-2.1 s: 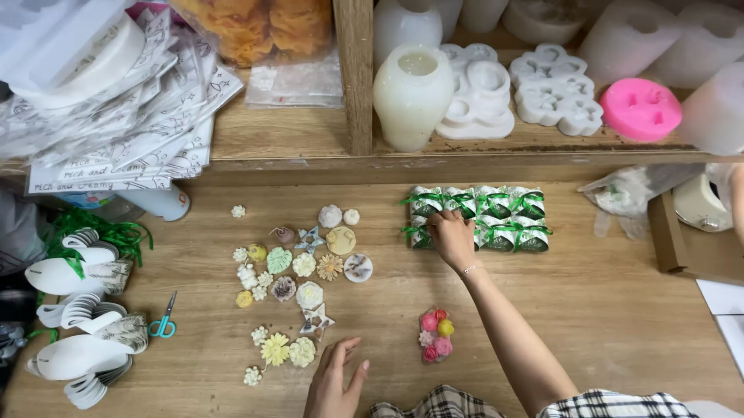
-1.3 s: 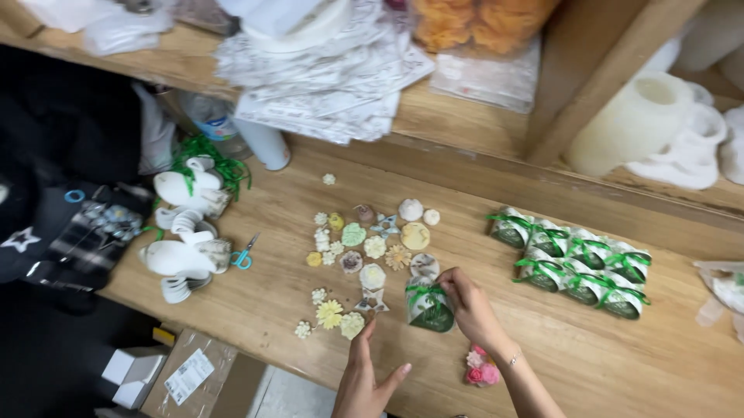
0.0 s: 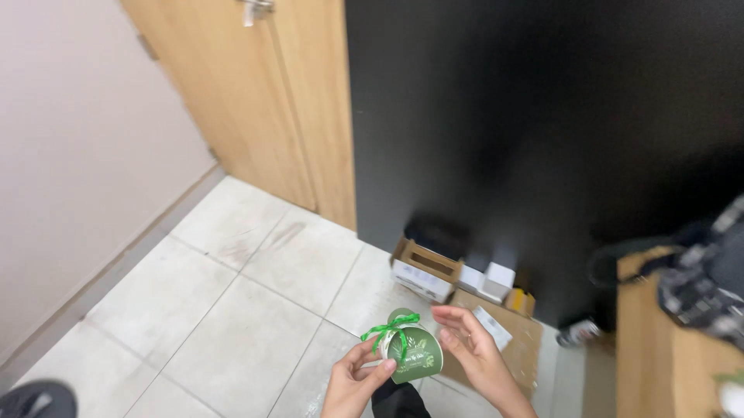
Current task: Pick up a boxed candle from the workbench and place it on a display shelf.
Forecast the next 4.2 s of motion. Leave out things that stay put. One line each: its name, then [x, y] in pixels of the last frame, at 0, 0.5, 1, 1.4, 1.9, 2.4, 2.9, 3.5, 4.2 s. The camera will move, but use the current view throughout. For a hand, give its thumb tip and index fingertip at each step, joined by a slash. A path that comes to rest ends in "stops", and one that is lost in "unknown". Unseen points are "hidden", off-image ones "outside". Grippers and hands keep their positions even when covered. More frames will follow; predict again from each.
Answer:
green and white candle box with green ribbon: [410, 349] [321, 264] [223, 284] [52, 300] outside outside outside outside hidden
left hand: [390, 363]/[382, 339] [310, 278]/[303, 275] [216, 301]/[216, 305] [22, 319]/[38, 328] outside outside outside outside unknown
right hand: [443, 330]/[435, 313] [332, 244]/[320, 239] [225, 257]/[216, 262] [50, 268]/[56, 282] outside outside outside unknown

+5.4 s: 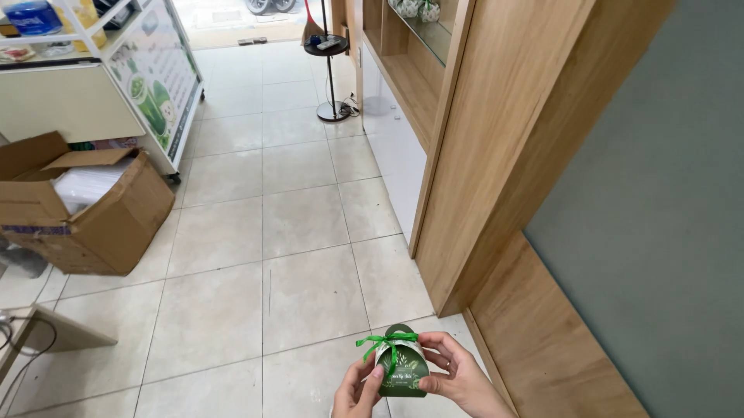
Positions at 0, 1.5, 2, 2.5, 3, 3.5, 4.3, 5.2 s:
green and white candle box with green ribbon: [401, 365] [379, 70] [407, 30] [417, 26] [419, 26] [419, 22] hidden hidden
left hand: [377, 370]/[375, 354] [369, 81]/[373, 83] [397, 42]/[402, 43] [407, 39]/[413, 40] [409, 40]/[415, 40] [409, 35]/[416, 35] [394, 126]/[404, 128] [395, 247]/[399, 262]
right hand: [424, 384]/[419, 339] [381, 70]/[389, 65] [401, 40]/[419, 25] [410, 35]/[426, 21] [410, 33]/[428, 21] [408, 30]/[439, 16] [388, 119]/[402, 127] [360, 262]/[356, 282]

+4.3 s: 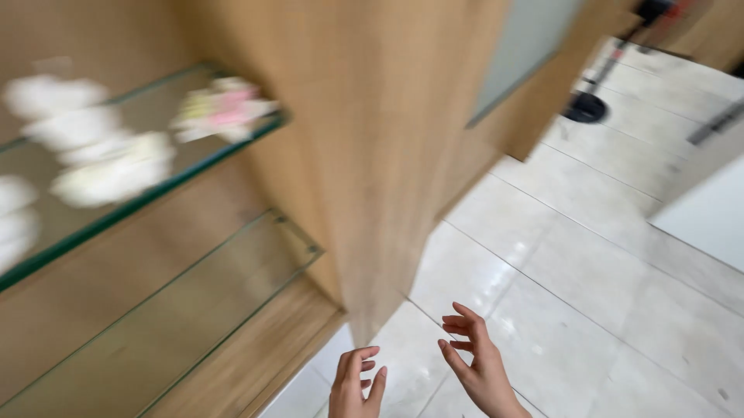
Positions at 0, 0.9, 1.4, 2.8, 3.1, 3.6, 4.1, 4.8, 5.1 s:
left hand: [384, 370]/[376, 348] [588, 226]/[590, 218] [633, 156]/[632, 154] outside outside outside outside outside outside
right hand: [442, 342]/[452, 301] [630, 244]/[639, 240] [685, 192]/[694, 192] outside outside outside outside outside outside

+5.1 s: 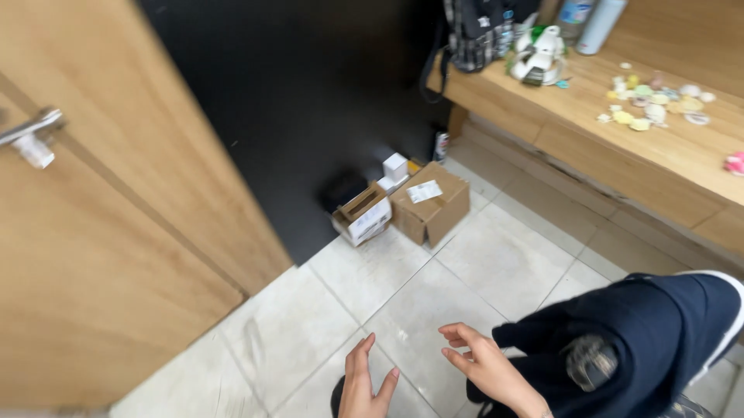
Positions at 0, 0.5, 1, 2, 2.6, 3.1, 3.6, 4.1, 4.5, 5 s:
green and white candle box with green ribbon: hidden outside outside outside outside outside outside outside [626, 89] [507, 167]
left hand: [394, 368]/[370, 333] [408, 225]/[406, 200] [501, 207]/[508, 189] [666, 153]/[683, 139] [678, 154]/[686, 140] [703, 172]/[701, 156] [666, 211]/[660, 191] [669, 175]/[654, 159] [589, 163]/[562, 150] [520, 179]/[472, 194]
right hand: [444, 351]/[440, 330] [458, 239]/[465, 234] [548, 203]/[555, 204] [717, 152]/[723, 158] outside outside outside outside [626, 68]/[622, 73] [498, 143]/[497, 149]

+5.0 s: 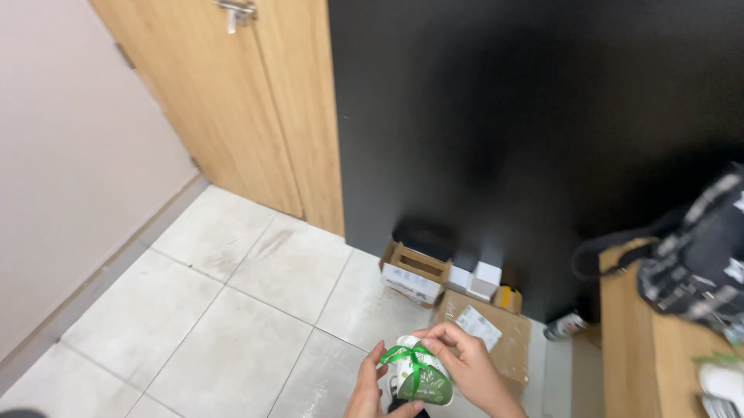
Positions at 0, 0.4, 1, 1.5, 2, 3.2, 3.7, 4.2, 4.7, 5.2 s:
green and white candle box with green ribbon: [420, 374] [346, 281] [223, 269] outside outside hidden hidden hidden hidden hidden
left hand: [419, 403]/[379, 345] [355, 296]/[322, 271] [227, 282]/[205, 280] outside outside unknown
right hand: [426, 341]/[422, 344] [334, 257]/[331, 257] [210, 261]/[205, 259] outside outside unknown

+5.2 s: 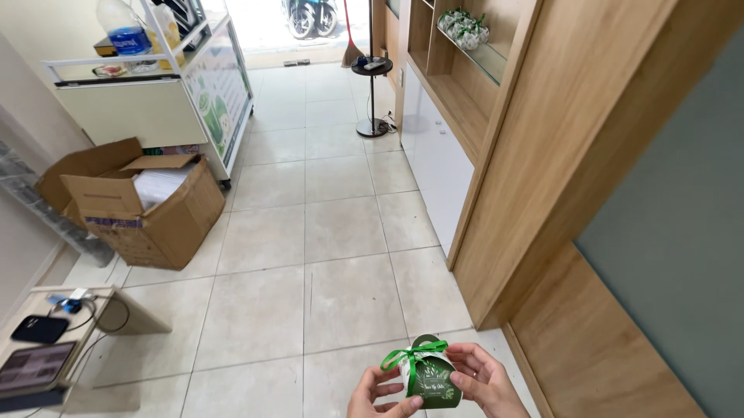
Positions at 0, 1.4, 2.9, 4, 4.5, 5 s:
green and white candle box with green ribbon: [431, 375] [410, 131] [498, 48] [498, 42] [496, 43] hidden
left hand: [418, 398]/[396, 367] [397, 149]/[395, 149] [461, 36]/[470, 23] [462, 44]/[473, 33] [453, 71]/[463, 62] [445, 130]/[456, 130]
right hand: [455, 374]/[448, 350] [415, 133]/[425, 130] [498, 63]/[512, 55] [493, 59]/[509, 51] [470, 97]/[478, 96] [425, 152]/[429, 155]

